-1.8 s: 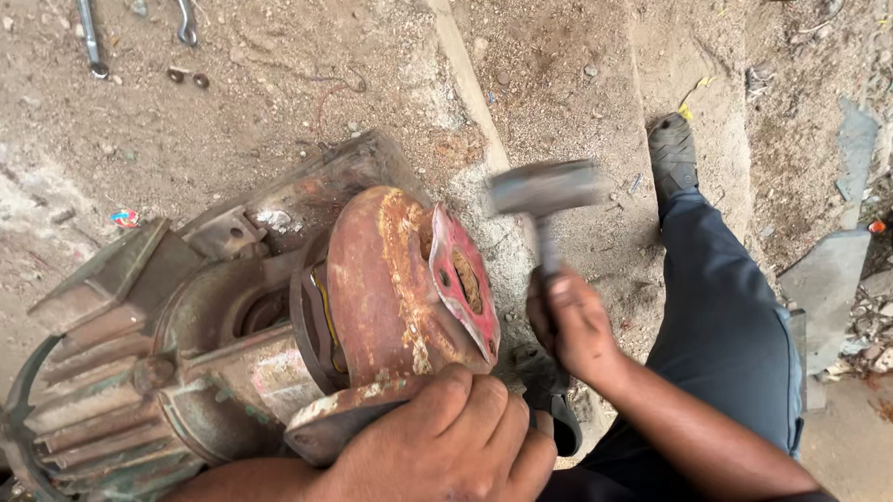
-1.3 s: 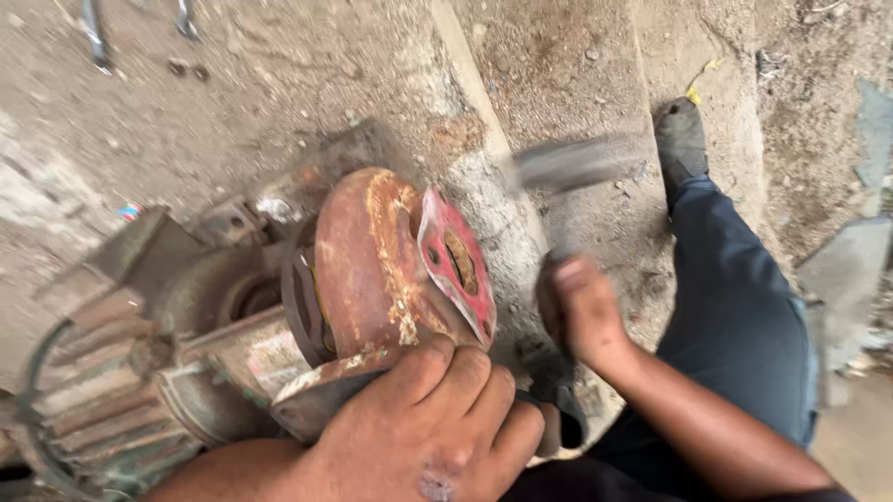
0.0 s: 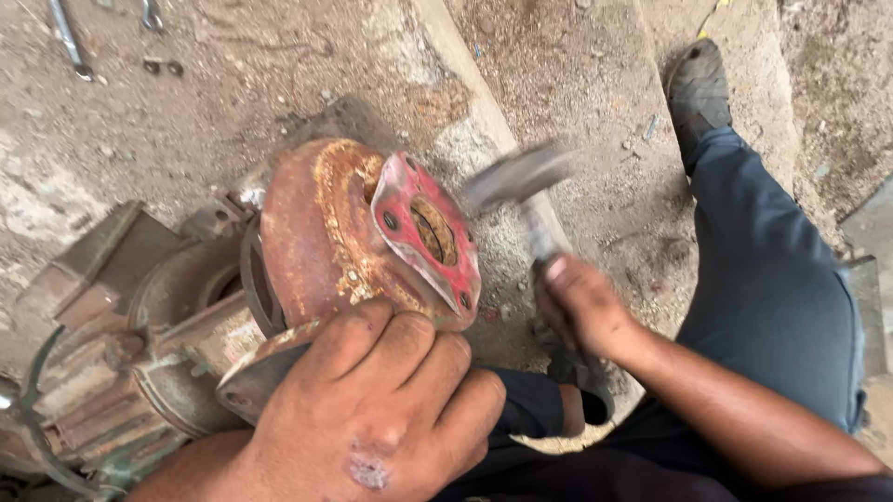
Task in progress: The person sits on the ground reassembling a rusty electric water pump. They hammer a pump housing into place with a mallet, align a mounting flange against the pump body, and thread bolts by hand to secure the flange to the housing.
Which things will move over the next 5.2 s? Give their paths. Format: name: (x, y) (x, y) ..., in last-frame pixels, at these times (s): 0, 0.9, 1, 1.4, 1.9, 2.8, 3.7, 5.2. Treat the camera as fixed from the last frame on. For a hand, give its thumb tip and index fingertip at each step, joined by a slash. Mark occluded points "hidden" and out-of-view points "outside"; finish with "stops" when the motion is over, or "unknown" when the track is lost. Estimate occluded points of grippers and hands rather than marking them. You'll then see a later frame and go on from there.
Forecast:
steel mallet: (532, 212) (537, 258) (578, 232) (564, 215) (503, 207) (561, 95) (177, 86) (177, 86)
rusty pump housing with flange: (356, 244) (372, 250) (375, 250) (373, 253) (356, 248) (320, 257) (338, 236) (404, 228)
left hand: (463, 413)/(438, 396) (463, 412)/(445, 405) (462, 412)/(448, 404) (468, 417)/(455, 402) (474, 419)/(460, 397) (496, 397)/(474, 383) (642, 382)/(621, 362) (425, 286)/(487, 214)
right hand: (565, 259)/(554, 293) (575, 305)/(557, 325) (579, 304)/(556, 321) (564, 287)/(543, 305) (536, 256)/(531, 280) (587, 154)/(581, 171) (12, 298)/(146, 236) (297, 191)/(316, 104)

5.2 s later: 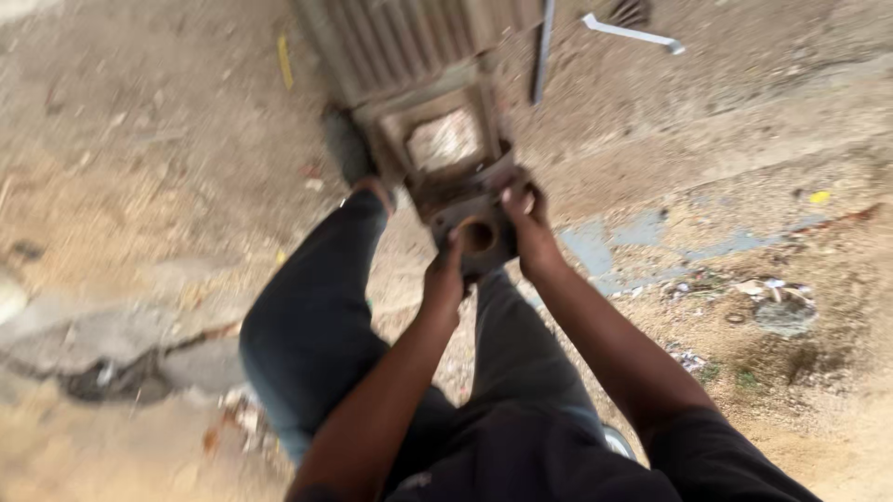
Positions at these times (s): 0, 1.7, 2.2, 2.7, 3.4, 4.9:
rusty pump housing with flange: (474, 220) (491, 271) (487, 229) (491, 213) (493, 215) (501, 206)
rusty bolt: hidden hidden (584, 121) (508, 149) (509, 157) (517, 142)
left hand: (454, 234)/(473, 254) (450, 262)/(461, 279) (468, 249)/(468, 276) (471, 225)/(480, 250) (489, 220)/(485, 239) (504, 206)/(497, 234)

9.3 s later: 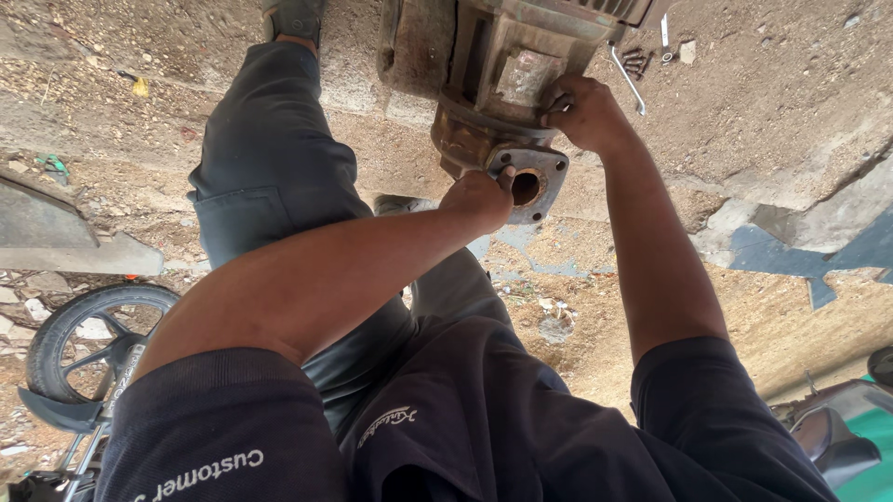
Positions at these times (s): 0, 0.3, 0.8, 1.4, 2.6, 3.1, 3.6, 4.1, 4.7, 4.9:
left hand: (511, 169)/(479, 192) (512, 168)/(478, 190) (511, 169)/(478, 193) (509, 170)/(475, 188) (517, 176)/(479, 181) (513, 163)/(480, 183) (512, 165)/(482, 189) (526, 171)/(491, 182) (529, 158)/(497, 179) (523, 160)/(490, 179)
right hand: (542, 120)/(545, 105) (534, 113)/(543, 106) (539, 123)/(559, 103) (540, 117)/(553, 100) (533, 115)/(557, 115) (529, 115)/(545, 108) (536, 111)/(551, 112) (539, 113)/(552, 113) (540, 112)/(562, 109) (537, 111)/(568, 116)

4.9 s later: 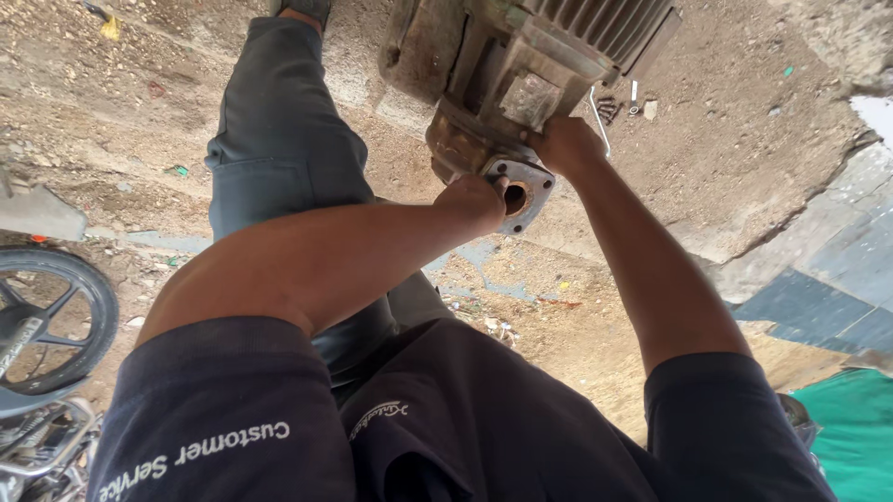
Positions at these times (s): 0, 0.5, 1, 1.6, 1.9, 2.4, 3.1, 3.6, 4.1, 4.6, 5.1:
rusty pump housing with flange: (488, 172) (489, 174) (490, 172) (485, 177) (478, 185) (372, 228) (414, 222) (417, 220) (432, 219) (445, 209) (446, 197)
rusty bolt: hidden hidden hidden hidden hidden (601, 111) (608, 132) (535, 141) (509, 150) (528, 140) (517, 142)
left hand: (506, 180)/(470, 193) (503, 182)/(467, 192) (506, 179)/(460, 192) (497, 179)/(463, 195) (468, 179)/(449, 191) (335, 217)/(320, 219) (378, 225)/(357, 226) (384, 219)/(364, 223) (403, 211)/(388, 227) (419, 200)/(405, 219) (416, 190)/(397, 224)
right hand: (524, 137)/(551, 147) (526, 137)/(544, 139) (525, 134)/(547, 147) (545, 132)/(549, 144) (563, 166)/(559, 180) (605, 100)/(610, 105) (615, 127)/(619, 118) (537, 137)/(532, 125) (510, 156)/(519, 154) (528, 149)/(528, 148) (516, 146)/(517, 144)

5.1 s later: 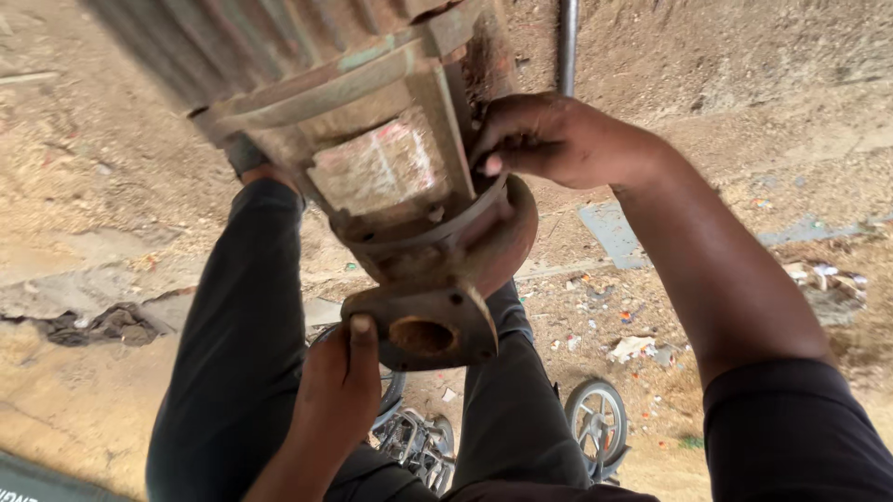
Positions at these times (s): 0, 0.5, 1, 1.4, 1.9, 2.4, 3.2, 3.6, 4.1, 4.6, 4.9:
rusty pump housing with flange: (440, 286) (439, 273) (439, 266) (438, 265) (431, 245) (441, 254) (456, 250) (440, 257) (444, 266) (451, 276) (457, 274)
rusty bolt: (487, 163) (488, 153) (486, 150) (482, 149) (475, 131) (483, 136) (528, 120) (489, 129) hidden hidden hidden
left hand: (367, 320)/(371, 363) (370, 298)/(381, 326) (374, 292)/(386, 319) (377, 289)/(389, 306) (368, 265)/(377, 292) (373, 273)/(401, 289) (413, 258)/(431, 279) (370, 269)/(392, 267) (383, 278)/(394, 265) (375, 296)/(390, 291) (344, 355)/(382, 327)
right hand: (484, 173)/(494, 162) (484, 153)/(485, 148) (481, 153)/(485, 143) (483, 153)/(484, 133) (476, 136)/(483, 116) (487, 138)/(489, 125) (526, 118)/(524, 105) (489, 138)/(495, 124) (499, 143)/(511, 129) (503, 151)/(500, 138) (507, 151)/(507, 139)

